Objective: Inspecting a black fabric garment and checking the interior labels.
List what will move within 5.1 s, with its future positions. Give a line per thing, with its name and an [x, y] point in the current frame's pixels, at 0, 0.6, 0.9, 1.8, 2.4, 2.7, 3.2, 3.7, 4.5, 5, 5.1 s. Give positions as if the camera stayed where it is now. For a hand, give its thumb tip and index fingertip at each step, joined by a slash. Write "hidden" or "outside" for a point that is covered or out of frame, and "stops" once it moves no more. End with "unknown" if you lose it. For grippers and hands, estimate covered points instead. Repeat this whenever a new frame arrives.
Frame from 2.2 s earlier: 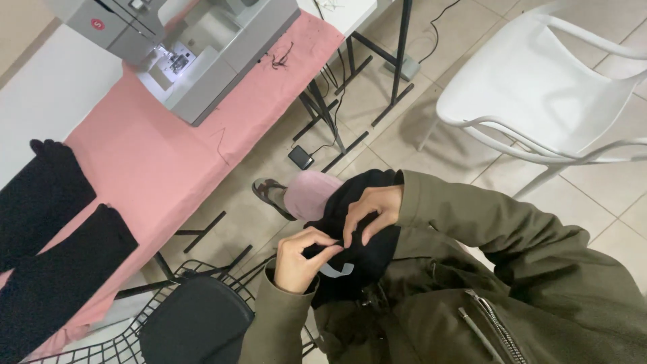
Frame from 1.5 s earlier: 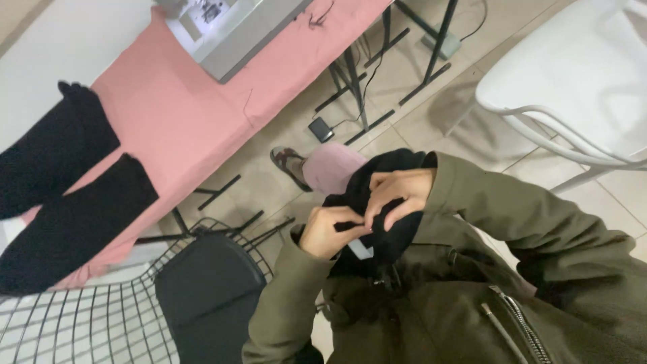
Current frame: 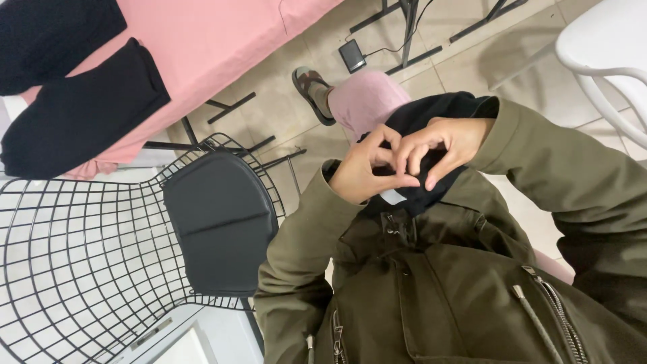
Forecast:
white elastic band: [392, 197] [400, 201] [423, 197] [385, 177] [379, 160] [362, 156] [371, 155] [410, 172] [402, 165] [408, 178] [402, 177]
left hand: [413, 184]/[401, 158] [407, 172]/[400, 160] [412, 188]/[407, 166] [399, 162]/[390, 165] [381, 153]/[377, 160] [343, 150]/[343, 158] [365, 138]/[367, 155] [383, 148]/[381, 137] [386, 163]/[395, 164] [402, 158]/[398, 152] [393, 157]/[393, 153]
right hand: [430, 192]/[402, 179] [429, 185]/[418, 176] [433, 170]/[429, 161] [420, 175]/[420, 159] [424, 171]/[420, 142] [426, 163]/[429, 148] [417, 163]/[413, 130] [418, 147]/[417, 129] [422, 134]/[413, 127] stops

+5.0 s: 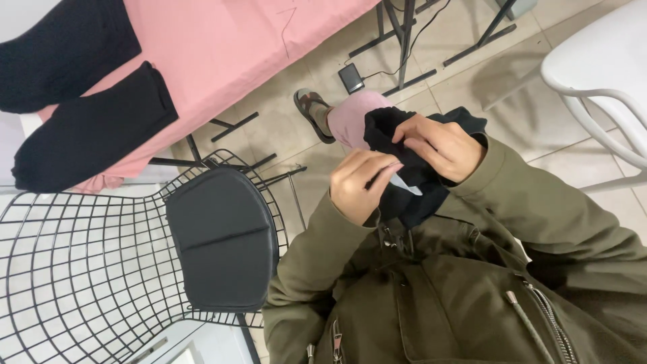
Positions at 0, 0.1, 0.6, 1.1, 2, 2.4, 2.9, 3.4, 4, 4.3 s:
black fabric garment: [414, 167] [415, 168] [405, 164] [413, 167] [425, 161] [425, 161] [410, 153] [409, 155] [407, 148] [425, 148]
white elastic band: [401, 183] [396, 182] [372, 145] [405, 164] [411, 154] [439, 147] [440, 160] [423, 175] [445, 157] [393, 134]
left hand: [395, 163]/[392, 158] [387, 163]/[387, 159] [325, 162]/[327, 164] [391, 162]/[390, 154] [402, 143]/[408, 126] [426, 145]/[437, 129] [443, 168]/[445, 156] [437, 174]/[440, 173] [435, 162]/[438, 155] [389, 133]/[395, 123]
right hand: [411, 140]/[401, 135] [411, 143]/[402, 137] [428, 125]/[427, 124] [405, 166]/[398, 146] [431, 170]/[434, 161] [443, 191]/[438, 183] [462, 152]/[469, 142] [450, 172]/[451, 165] [463, 144]/[463, 135] [477, 78]/[480, 80]

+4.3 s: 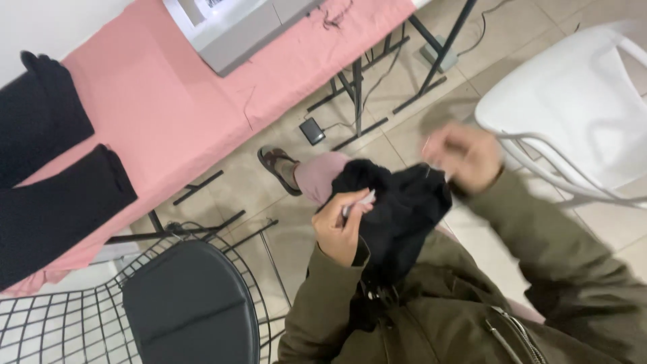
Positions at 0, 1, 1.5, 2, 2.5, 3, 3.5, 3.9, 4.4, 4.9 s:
black fabric garment: [394, 212] [366, 204] [366, 219] [364, 221] [370, 215] [355, 213] [383, 210] [371, 215] [362, 222] [362, 222]
white elastic band: [364, 201] [355, 157] [353, 196] [383, 201] [384, 189] [394, 189] [391, 138] [380, 175] [392, 191] [391, 195]
left hand: [360, 200]/[365, 191] [352, 166]/[352, 147] [348, 186]/[342, 178] [373, 199]/[371, 191] [382, 204]/[371, 200] [390, 195]/[384, 188] [394, 201]/[380, 189] [388, 200]/[386, 190] [399, 203]/[392, 198] [390, 205]/[387, 204]
right hand: [430, 146]/[432, 146] [361, 167]/[355, 148] [380, 206]/[374, 198] [390, 204]/[388, 197] [401, 195]/[402, 190] [410, 185]/[412, 187] [406, 101]/[413, 107] [393, 173]/[391, 172] [405, 185]/[401, 186] [406, 185]/[411, 186]

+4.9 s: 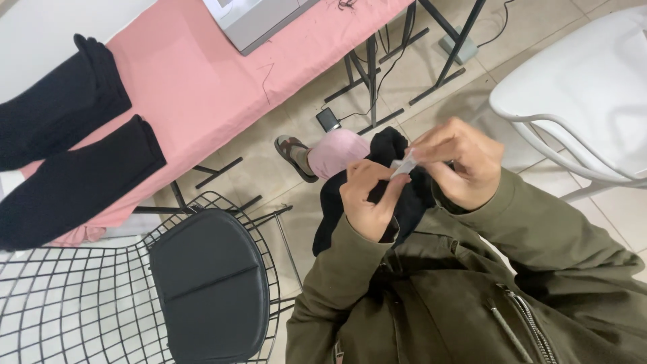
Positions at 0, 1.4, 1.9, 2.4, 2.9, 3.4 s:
black fabric garment: [374, 190] [357, 192] [369, 193] [350, 183] [355, 182] [344, 189]
white elastic band: [403, 165] [392, 164] [353, 175] [331, 169] [332, 178] [286, 217]
left hand: [402, 177]/[399, 175] [394, 168]/[387, 160] [345, 179]/[349, 171] [327, 172]/[332, 167] [326, 181]/[332, 176] [290, 214]/[296, 210]
right hand: [418, 154]/[422, 153] [399, 157]/[425, 150] [281, 67]/[284, 56] [271, 72]/[270, 66] outside outside

